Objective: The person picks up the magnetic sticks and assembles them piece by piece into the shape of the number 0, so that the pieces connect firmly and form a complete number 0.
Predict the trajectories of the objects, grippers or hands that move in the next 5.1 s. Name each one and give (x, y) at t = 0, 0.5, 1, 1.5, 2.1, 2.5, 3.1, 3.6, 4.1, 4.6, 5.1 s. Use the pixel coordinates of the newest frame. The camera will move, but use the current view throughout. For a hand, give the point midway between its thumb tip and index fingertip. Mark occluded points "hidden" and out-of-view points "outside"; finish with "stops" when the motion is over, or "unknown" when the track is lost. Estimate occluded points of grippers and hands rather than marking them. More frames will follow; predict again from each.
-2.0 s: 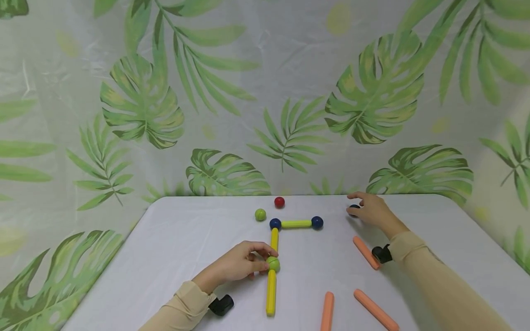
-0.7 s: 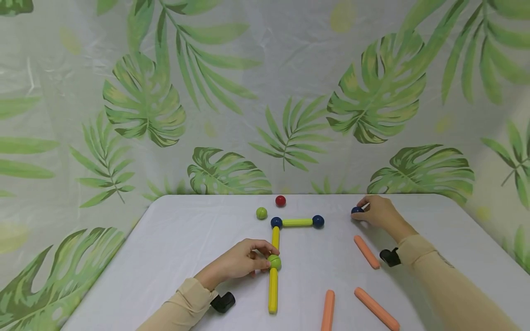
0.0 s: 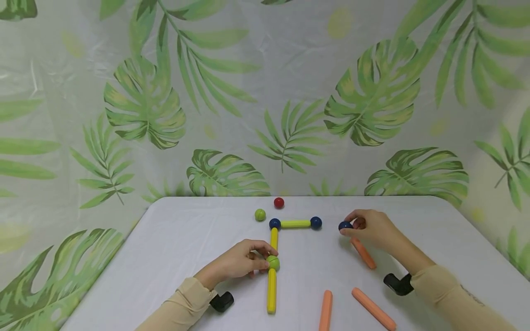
dark blue magnetic ball: (345, 228) (325, 255) (302, 295) (292, 315) (281, 321) (279, 322) (276, 321) stops
left hand: (276, 258) (277, 259) (277, 258) (277, 258) (278, 258) (278, 258) (278, 258) (279, 258) (278, 258) (277, 277) (279, 308)
right hand: (344, 228) (324, 257) (303, 295) (294, 315) (285, 321) (283, 320) (281, 320) (278, 320) (291, 307) (321, 290) (331, 295)

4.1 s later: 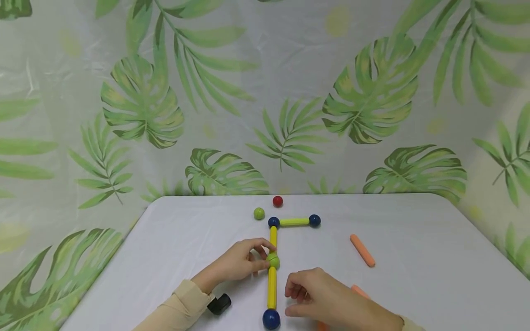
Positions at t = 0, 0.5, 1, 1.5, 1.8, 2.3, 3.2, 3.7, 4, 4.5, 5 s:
orange magnetic stick: (322, 325) (322, 325) (322, 325) (322, 325) (326, 312) (324, 314) (309, 320) (304, 323) stops
left hand: (276, 257) (275, 275) (278, 306) (277, 318) stops
right hand: (290, 305) (319, 288) (329, 292) (330, 298) (329, 301) (331, 306) (323, 319) (320, 323) (318, 323) (316, 319) (311, 291)

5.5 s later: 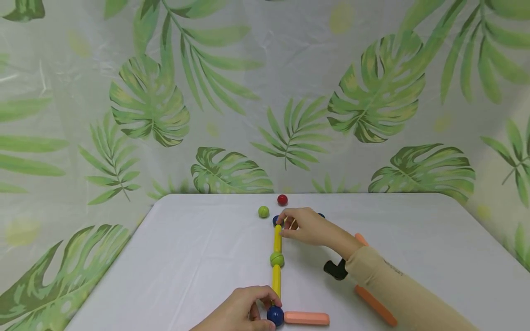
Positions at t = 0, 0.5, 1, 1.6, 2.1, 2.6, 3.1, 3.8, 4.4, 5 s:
light green magnetic ball: (263, 211) (263, 211) (263, 211) (261, 211) (264, 209) (282, 208) (302, 220) (324, 251) (338, 277) (346, 306)
right hand: (283, 230) (268, 209) (262, 207) (262, 209) (266, 209) (282, 208) (301, 221) (322, 252) (336, 277) (346, 305)

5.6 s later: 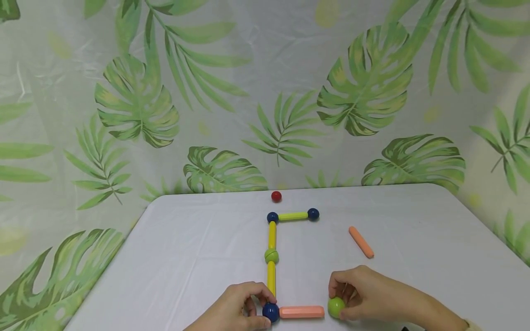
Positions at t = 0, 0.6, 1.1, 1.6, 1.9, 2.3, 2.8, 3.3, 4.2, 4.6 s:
orange magnetic stick: (372, 299) (372, 299) (372, 299) (372, 299) (372, 299) (372, 299) (372, 299) (370, 293) (346, 269) (335, 272)
left hand: (277, 312) (277, 312) (277, 312) (278, 312) (282, 307) (295, 304) (302, 310) stops
right hand: (337, 306) (335, 307) (335, 307) (337, 307) (348, 295) (365, 285) (371, 292) (369, 292) (347, 269) (337, 271)

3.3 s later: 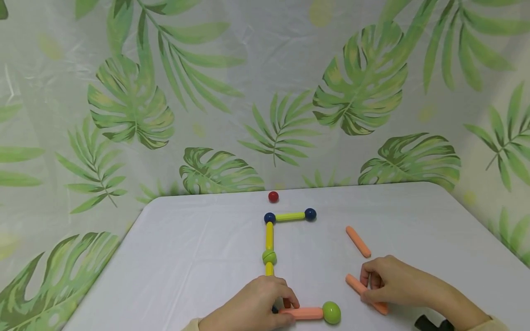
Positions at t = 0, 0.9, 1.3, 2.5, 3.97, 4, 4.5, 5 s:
orange magnetic stick: (367, 294) (342, 270) (332, 272) (327, 276) (324, 281) stops
right hand: (366, 291) (344, 269) (334, 271) (329, 275) (329, 274) (329, 274) (333, 249) (312, 210)

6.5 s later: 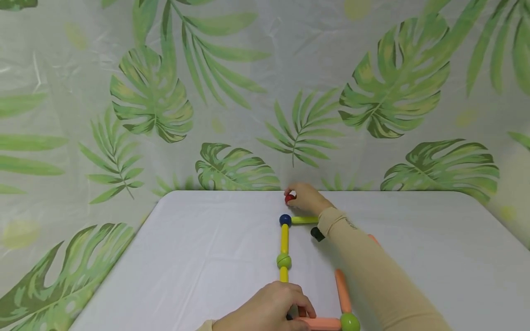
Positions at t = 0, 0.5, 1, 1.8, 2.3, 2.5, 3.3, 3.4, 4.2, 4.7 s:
red magnetic ball: (290, 199) (294, 197) (306, 197) (326, 215) (333, 232) (335, 239) (342, 249) (342, 251) (343, 260) (343, 260)
left hand: (314, 319) (314, 321) (328, 319) (352, 319) (356, 322) (357, 322) (359, 324) stops
right hand: (290, 200) (294, 199) (304, 198) (324, 215) (331, 232) (333, 238) (339, 250) (340, 251) (341, 258) (340, 260)

